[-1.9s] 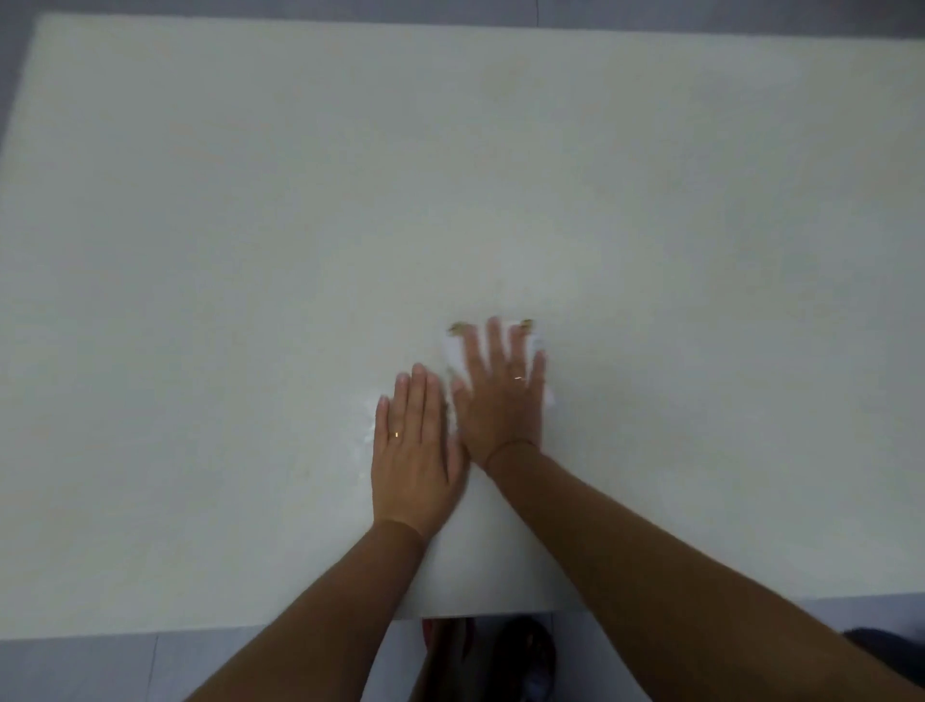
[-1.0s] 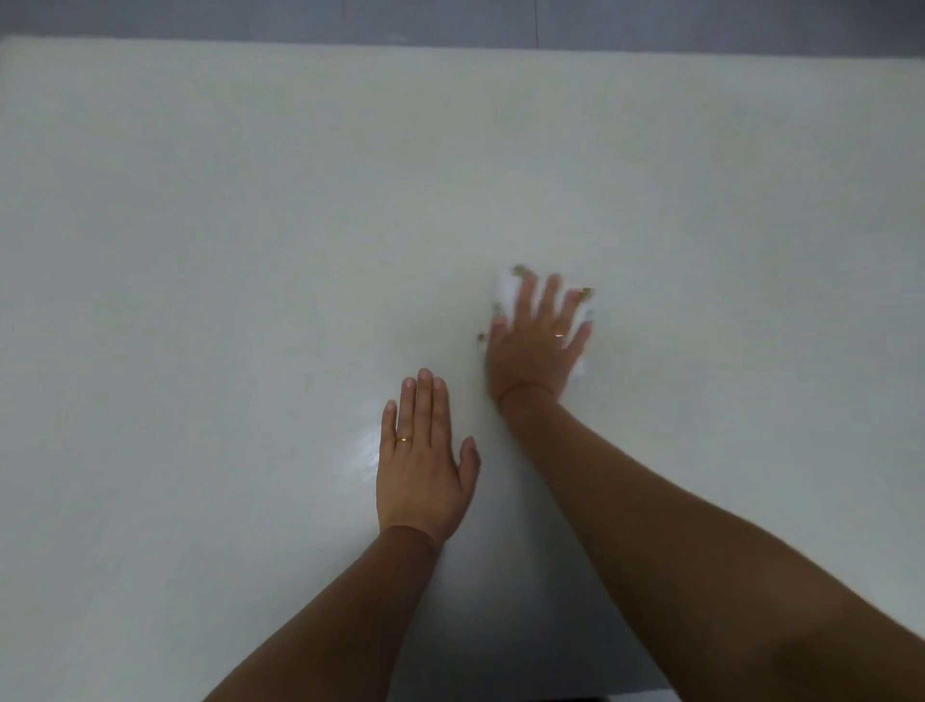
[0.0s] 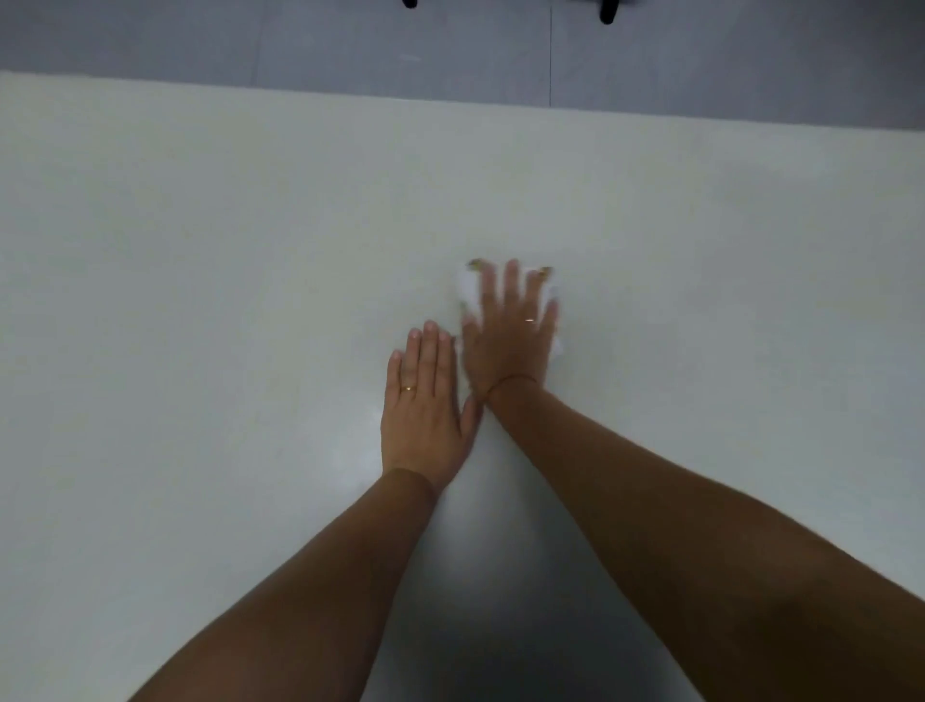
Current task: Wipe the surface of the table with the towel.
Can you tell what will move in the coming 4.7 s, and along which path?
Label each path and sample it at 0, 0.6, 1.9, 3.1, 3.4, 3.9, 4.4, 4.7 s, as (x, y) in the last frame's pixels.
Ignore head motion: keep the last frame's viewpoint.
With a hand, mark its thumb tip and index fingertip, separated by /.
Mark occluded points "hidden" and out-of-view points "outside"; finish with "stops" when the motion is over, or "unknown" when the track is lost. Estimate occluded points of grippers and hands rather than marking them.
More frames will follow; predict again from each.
white patterned towel: (510, 311) (479, 246) (559, 147) (613, 220) (673, 233) (671, 260) (687, 297) (667, 339)
left hand: (470, 391)/(439, 336) (474, 386)/(442, 334) (506, 293)/(465, 246) (574, 368)/(540, 318) (576, 367)/(538, 317) (573, 363)/(537, 313) (568, 361)/(538, 309) (582, 378)/(550, 327)
right hand: (474, 311)/(497, 267) (450, 261)/(449, 215) (526, 138)/(549, 104) (579, 229)/(596, 184) (645, 235)/(662, 195) (640, 268)/(661, 224) (650, 303)/(674, 259) (639, 353)/(634, 306)

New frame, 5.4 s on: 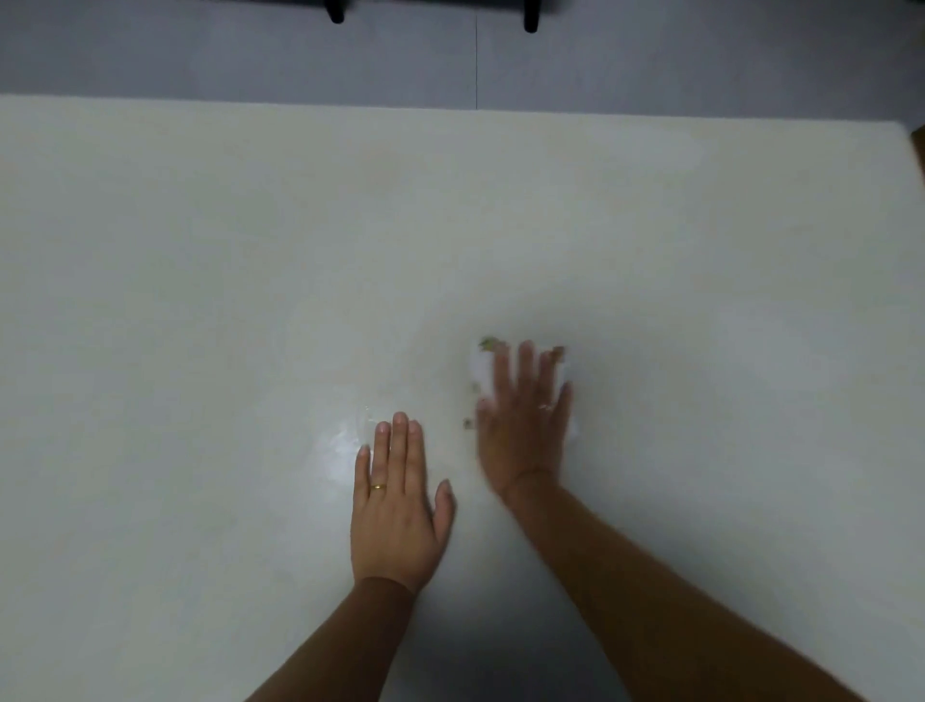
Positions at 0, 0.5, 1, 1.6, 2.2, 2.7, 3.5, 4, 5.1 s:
white patterned towel: (522, 391) (522, 428) (510, 473) (495, 564) (578, 600) (622, 672) outside outside (677, 675)
left hand: (439, 482)/(410, 428) (432, 484)/(408, 427) (427, 490)/(403, 433) (422, 635)/(394, 568) (423, 634)/(393, 566) (431, 650)/(387, 585) outside outside (555, 636)/(529, 571)
right hand: (486, 402)/(503, 349) (485, 443)/(503, 390) (475, 491)/(486, 434) (475, 598)/(461, 535) (547, 618)/(553, 551) (591, 690)/(604, 618) outside outside (623, 678)/(633, 607)

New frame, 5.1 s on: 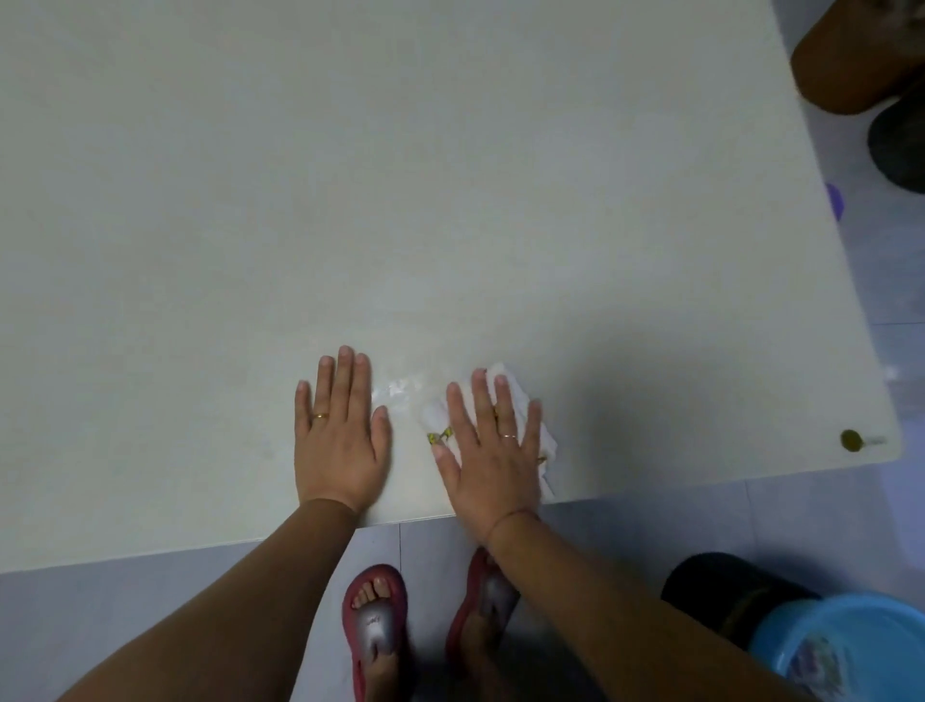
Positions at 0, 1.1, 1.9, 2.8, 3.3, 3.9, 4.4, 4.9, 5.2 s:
white patterned towel: (491, 436) (517, 281) (475, 201) (493, 132) (487, 92) (469, 63) (491, 34) (479, 2) outside
left hand: (374, 405)/(354, 355) (376, 408)/(359, 364) (452, 281)/(424, 240) (464, 195)/(432, 160) (464, 180)/(436, 142) (463, 182)/(435, 147) (479, 96)/(437, 66) (480, 106)/(439, 73) (481, 109)/(450, 78)
right hand: (440, 439)/(456, 385) (482, 287)/(487, 242) (434, 204)/(443, 165) (456, 119)/(478, 83) (455, 87)/(468, 48) (443, 75)/(435, 35) (469, 43)/(462, 6) (459, 7)/outside outside

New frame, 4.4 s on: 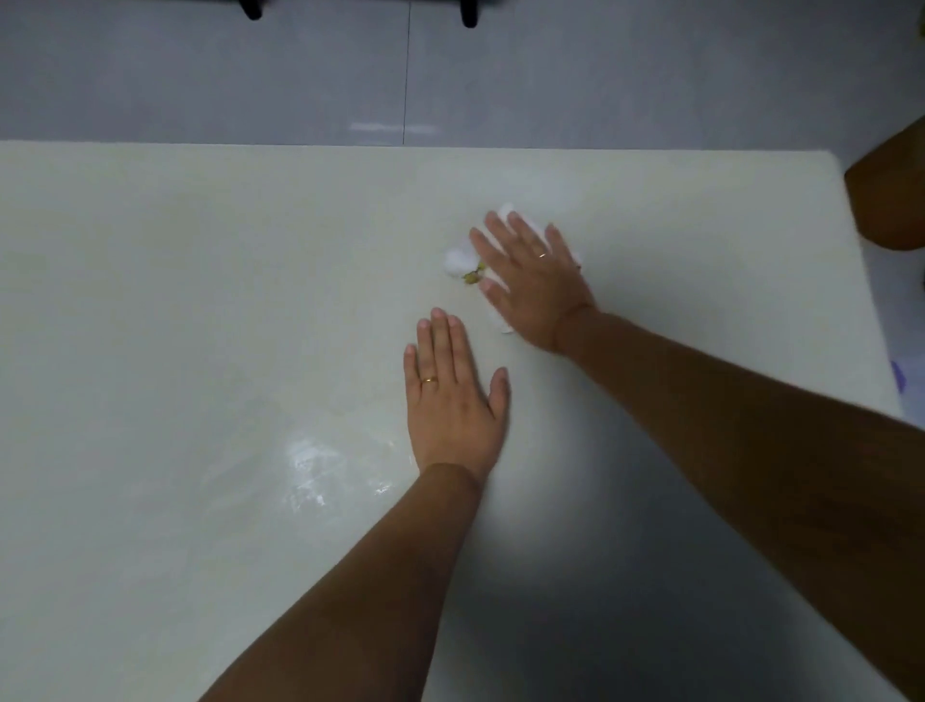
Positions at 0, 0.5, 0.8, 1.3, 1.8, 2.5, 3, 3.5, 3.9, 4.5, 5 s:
white patterned towel: (515, 266) (502, 223) (537, 189) (656, 191) (589, 233) (691, 289) (691, 344) (706, 391) (663, 456) (724, 490) (756, 530)
left hand: (495, 364)/(445, 317) (495, 369)/(448, 320) (496, 372)/(461, 323) (492, 373)/(461, 325) (493, 371)/(460, 318) (585, 484)/(546, 429) (581, 487)/(545, 430) (598, 491)/(550, 431) (588, 597)/(543, 529) stops
right hand: (487, 277)/(481, 229) (477, 230)/(470, 184) (502, 174)/(524, 138) (622, 187)/(642, 147) (549, 241)/(551, 195) (655, 299)/(661, 252) (653, 354)/(658, 305) (667, 397)/(678, 346) (634, 475)/(624, 420) (687, 495)/(701, 442) (714, 524)/(741, 474)

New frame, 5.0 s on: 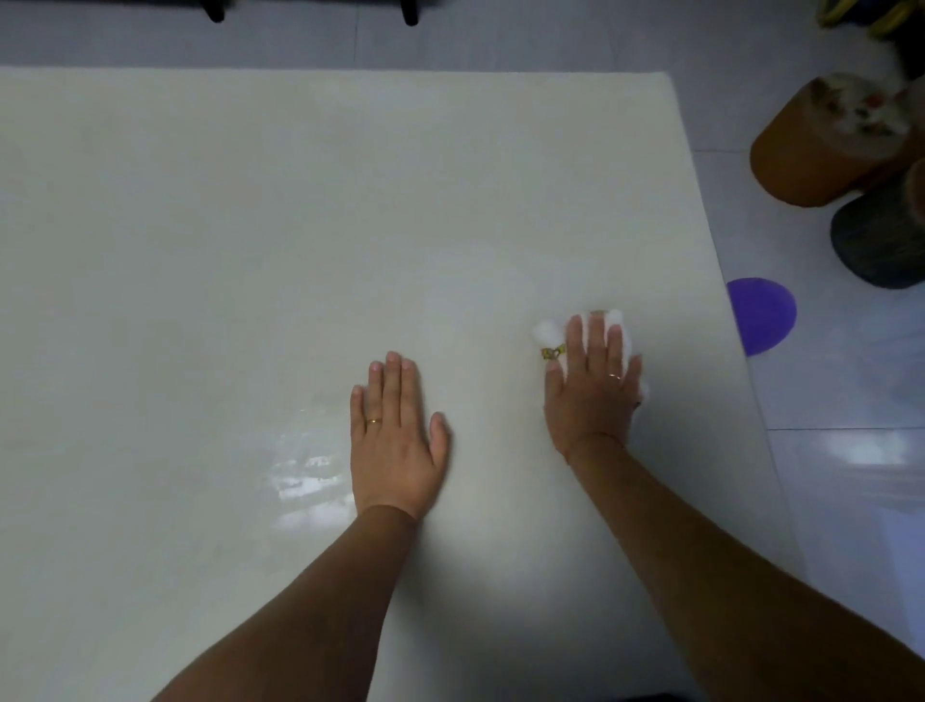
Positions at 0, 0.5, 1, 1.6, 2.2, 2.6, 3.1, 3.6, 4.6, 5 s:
white patterned towel: (591, 366) (577, 431) (595, 501) (580, 616) (662, 640) (646, 550) (595, 463) (573, 418) (564, 286) (594, 236)
left hand: (431, 411)/(402, 363) (438, 576)/(409, 510) (435, 578)/(410, 509) (437, 578)/(414, 512) (570, 599)/(541, 530) (569, 597)/(539, 528) (566, 601)/(539, 531) (569, 609)/(538, 541) (559, 408)/(526, 359) (574, 330)/(540, 289)
right hand: (557, 364)/(579, 322) (540, 428)/(562, 382) (557, 502)/(579, 450) (537, 626)/(556, 559) (629, 662)/(621, 589) (602, 554)/(630, 496) (556, 470)/(575, 417) (537, 433)/(545, 379) (534, 304)/(533, 256) (559, 233)/(578, 194)

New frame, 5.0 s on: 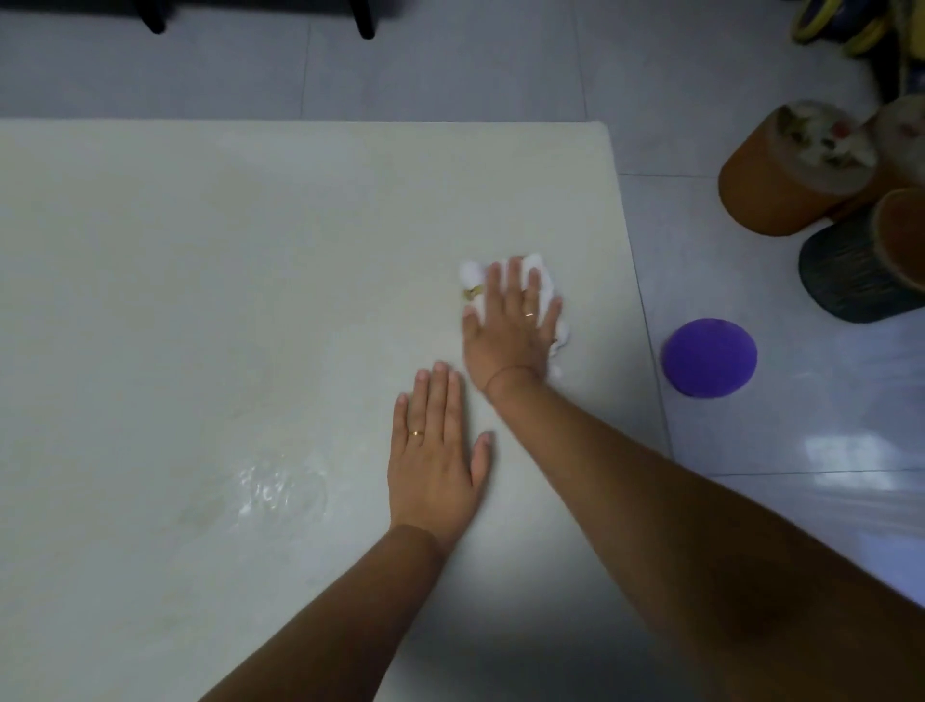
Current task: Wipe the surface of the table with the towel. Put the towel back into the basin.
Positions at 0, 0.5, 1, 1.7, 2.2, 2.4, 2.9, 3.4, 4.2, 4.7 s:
white patterned towel: (515, 310) (503, 252) (517, 212) (547, 176) (594, 285) (629, 319) (639, 446) (656, 610) outside outside
left hand: (479, 429)/(447, 377) (478, 377)/(445, 327) (488, 366)/(459, 316) (529, 322)/(490, 275) (539, 347)/(498, 295) (548, 456)/(515, 396) (543, 487)/(512, 426) (526, 644)/(506, 560) (533, 696)/(506, 598) outside
right hand: (476, 307)/(498, 263) (467, 250)/(486, 207) (481, 198)/(509, 162) (516, 175)/(527, 134) (567, 299)/(571, 250) (600, 322)/(621, 277) (606, 458)/(628, 407) (614, 625)/(638, 565) outside outside

